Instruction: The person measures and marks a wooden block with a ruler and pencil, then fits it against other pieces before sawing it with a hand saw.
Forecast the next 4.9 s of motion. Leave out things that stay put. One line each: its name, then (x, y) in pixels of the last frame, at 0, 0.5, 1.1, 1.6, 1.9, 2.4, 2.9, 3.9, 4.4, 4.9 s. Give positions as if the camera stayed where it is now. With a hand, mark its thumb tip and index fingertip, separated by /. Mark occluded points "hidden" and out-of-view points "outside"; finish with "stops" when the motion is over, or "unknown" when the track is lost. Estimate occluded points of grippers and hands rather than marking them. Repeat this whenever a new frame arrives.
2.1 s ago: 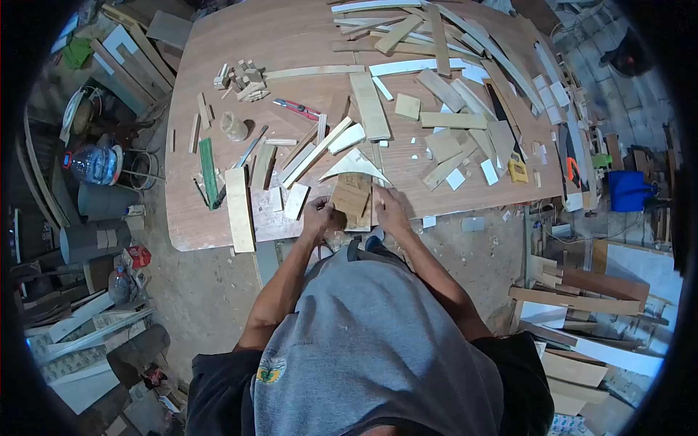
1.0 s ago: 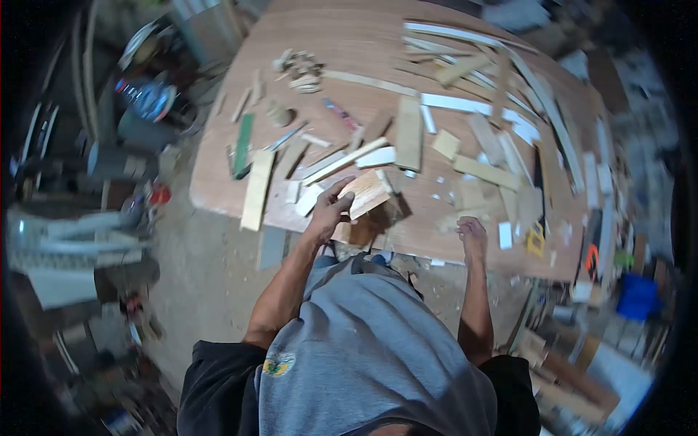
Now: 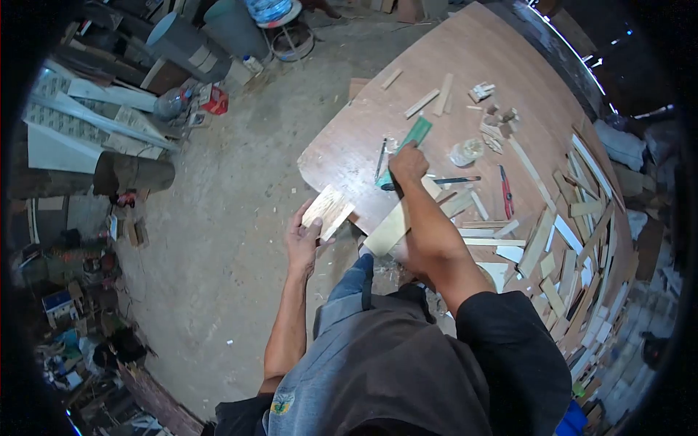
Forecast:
small rectangular wooden block: (328, 213) (373, 186) (510, 265) (541, 306) (542, 306) (531, 292) (527, 286) (507, 285) (451, 248) (320, 220)
green plastic ruler: (406, 149) (445, 131) (502, 286) (526, 317) (527, 319) (506, 320) (498, 313) (486, 315) (441, 287) (339, 250)
left hand: (317, 218)/(309, 201) (367, 199)/(356, 169) (502, 263)/(507, 246) (539, 304)/(545, 290) (539, 307)/(546, 290) (527, 291)/(534, 275) (524, 283)/(532, 266) (510, 281)/(517, 267) (442, 247)/(445, 232) (312, 222)/(309, 205)
right hand: (397, 157)/(414, 148) (428, 135)/(452, 130) (495, 315)/(520, 290) (508, 340)/(537, 324) (509, 342)/(539, 326) (507, 327)/(531, 309) (511, 312)/(534, 287) (520, 282)/(521, 268) (479, 234)/(478, 220) (372, 167)/(377, 165)

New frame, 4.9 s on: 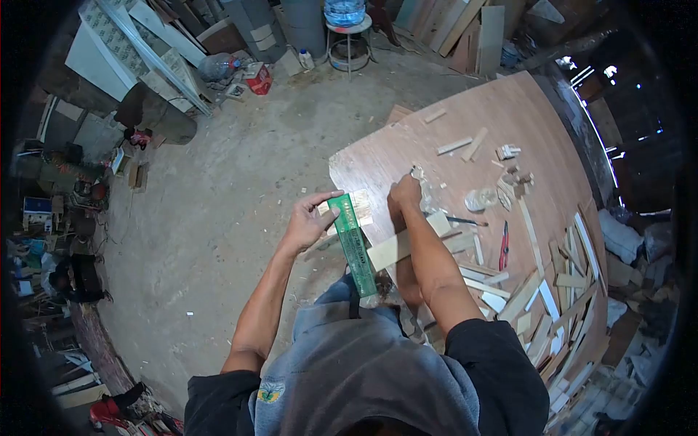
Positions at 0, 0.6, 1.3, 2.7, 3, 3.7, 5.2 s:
small rectangular wooden block: (347, 211) (381, 198) (474, 266) (502, 309) (508, 311) (512, 316) (530, 335)
green plastic ruler: (353, 244) (380, 239) (457, 302) (474, 338) (480, 340) (481, 343) (524, 387)
dark pencil: (411, 174) (452, 180) (503, 281) (531, 323) (528, 333) (528, 344) (528, 397)
left hand: (339, 210)/(341, 194) (372, 192)/(379, 178) (476, 259)/(485, 247) (508, 302)/(518, 294) (510, 307)/(521, 299) (513, 311)/(524, 305) (533, 325)/(546, 314)
right hand: (397, 186)/(401, 186) (444, 182)/(443, 183) (501, 283)/(506, 273) (526, 326)/(530, 321) (523, 335)/(528, 328) (519, 348)/(521, 343) (526, 390)/(523, 386)

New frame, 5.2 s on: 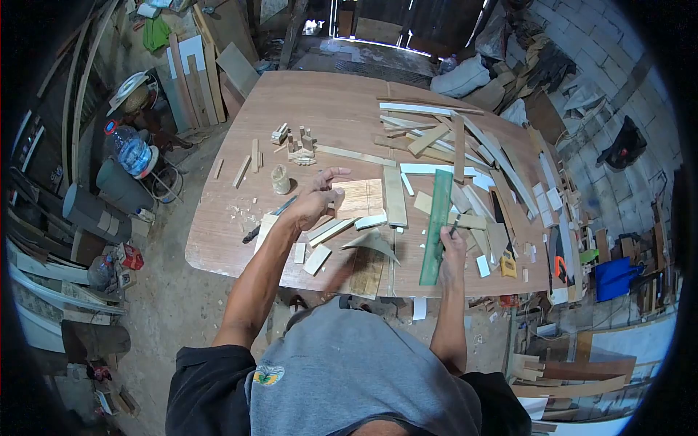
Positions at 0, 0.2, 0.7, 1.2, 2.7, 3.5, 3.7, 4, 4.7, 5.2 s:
small rectangular wooden block: (359, 198) (368, 202) (375, 213) (282, 205) (292, 216) (394, 268) (344, 285) (327, 294) (246, 341) (251, 360)
green plastic ruler: (436, 227) (445, 246) (432, 263) (327, 261) (257, 222) stops
dark pencil: (454, 227) (461, 244) (446, 257) (332, 249) (241, 217) stops
yellow-handled hand saw: (503, 233) (503, 233) (503, 233) (503, 233) (503, 233) (510, 233) (511, 233) (522, 242) (429, 376) (342, 392)
left hand: (343, 191)/(349, 174) (354, 190)/(361, 176) (359, 194)/(369, 195) (263, 219)/(276, 188) (291, 219)/(290, 204) (386, 256)/(385, 253) (337, 284)/(335, 280) (318, 295)/(315, 290) (240, 343)/(238, 330) (243, 369)/(241, 349)
right hand: (444, 226)/(438, 228) (451, 245)/(445, 246) (437, 260)/(434, 262) (327, 254)/(325, 249) (355, 274)/(355, 263) (498, 272)/(509, 263) (500, 269)/(505, 263) (511, 271)/(514, 266) (422, 388)/(429, 390) (351, 393)/(358, 389)

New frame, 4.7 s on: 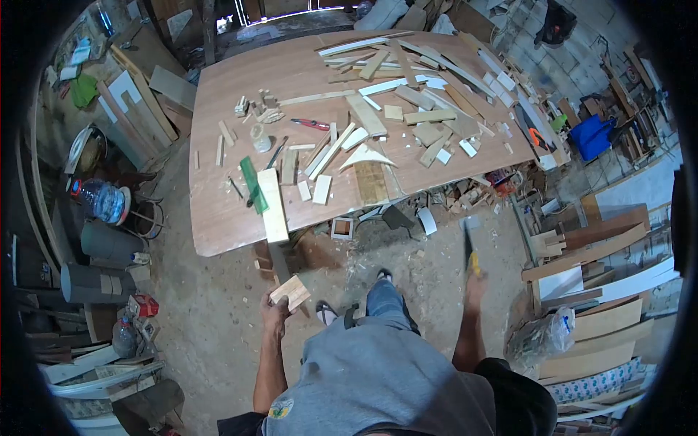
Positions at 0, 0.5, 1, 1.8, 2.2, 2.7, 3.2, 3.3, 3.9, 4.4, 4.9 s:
small rectangular wooden block: (290, 294) (303, 307) (272, 312) (372, 190) (376, 177) stops
yellow-handled hand saw: (471, 249) (402, 305) (408, 326) (446, 264) (479, 241) (470, 249) (470, 247) (469, 246) (464, 246) (461, 250) (461, 253)
left hand: (285, 298)/(277, 288) (300, 321)/(289, 301) (269, 323)/(255, 303) (361, 189)/(358, 183) (366, 177)/(361, 178) (374, 175)/(364, 167) (369, 194)/(367, 166) (371, 189)/(361, 168) (385, 189)/(369, 183) (380, 190)/(367, 182) (372, 191)/(368, 182)
right hand: (470, 269)/(477, 271) (409, 306)/(413, 301) (409, 317)/(417, 314) (451, 263)/(452, 264) (476, 248)/(475, 249) (474, 261)/(473, 260) (467, 254)/(467, 254) (467, 253)/(466, 253) (463, 254)/(463, 253) (460, 258)/(461, 258) (460, 263)/(461, 262)

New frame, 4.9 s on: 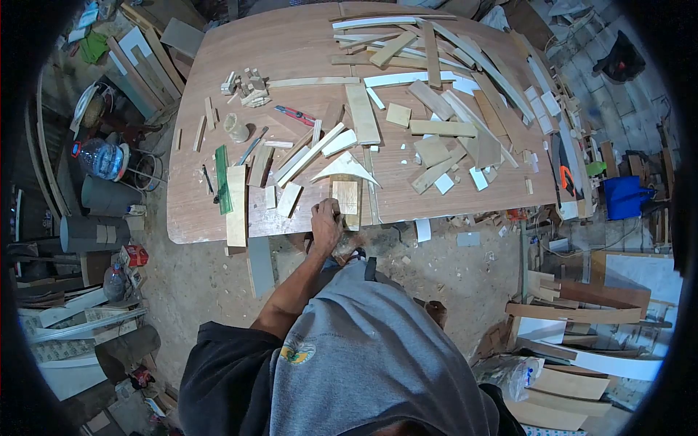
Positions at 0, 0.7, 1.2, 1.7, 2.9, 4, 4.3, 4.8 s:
yellow-handled hand saw: (423, 305) hidden hidden hidden hidden hidden hidden (400, 316)
left hand: (340, 216)/(336, 205) (334, 216)/(335, 203) (336, 212)/(335, 204) (357, 216)/(331, 205) (356, 216)/(330, 207) (329, 250)/(323, 250) (333, 236)/(325, 236) (336, 215)/(342, 187)
right hand: (427, 304)/(428, 303) (424, 302)/(429, 307) (424, 307)/(425, 304) (422, 306)/(424, 304) (423, 309)/(424, 306) (423, 288)/(425, 285) (416, 292)/(419, 289) (406, 313)/(408, 313)

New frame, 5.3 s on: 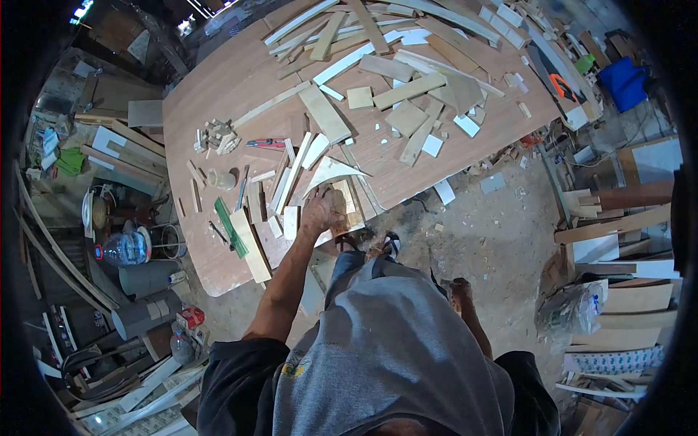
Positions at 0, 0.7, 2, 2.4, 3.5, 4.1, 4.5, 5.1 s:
yellow-handled hand saw: (446, 291) hidden (406, 100) (397, 93) stops
left hand: (342, 219)/(333, 189) (339, 223)/(328, 197) (345, 224)/(330, 222) (331, 221)/(317, 215) (315, 187)/(313, 176) (314, 189)/(315, 177) (313, 191)/(317, 178) (316, 189)/(315, 189)
right hand: (448, 284)/(452, 281) (439, 303)/(442, 301) (399, 150)/(398, 134) (394, 150)/(393, 135) (345, 170)/(339, 159) stops

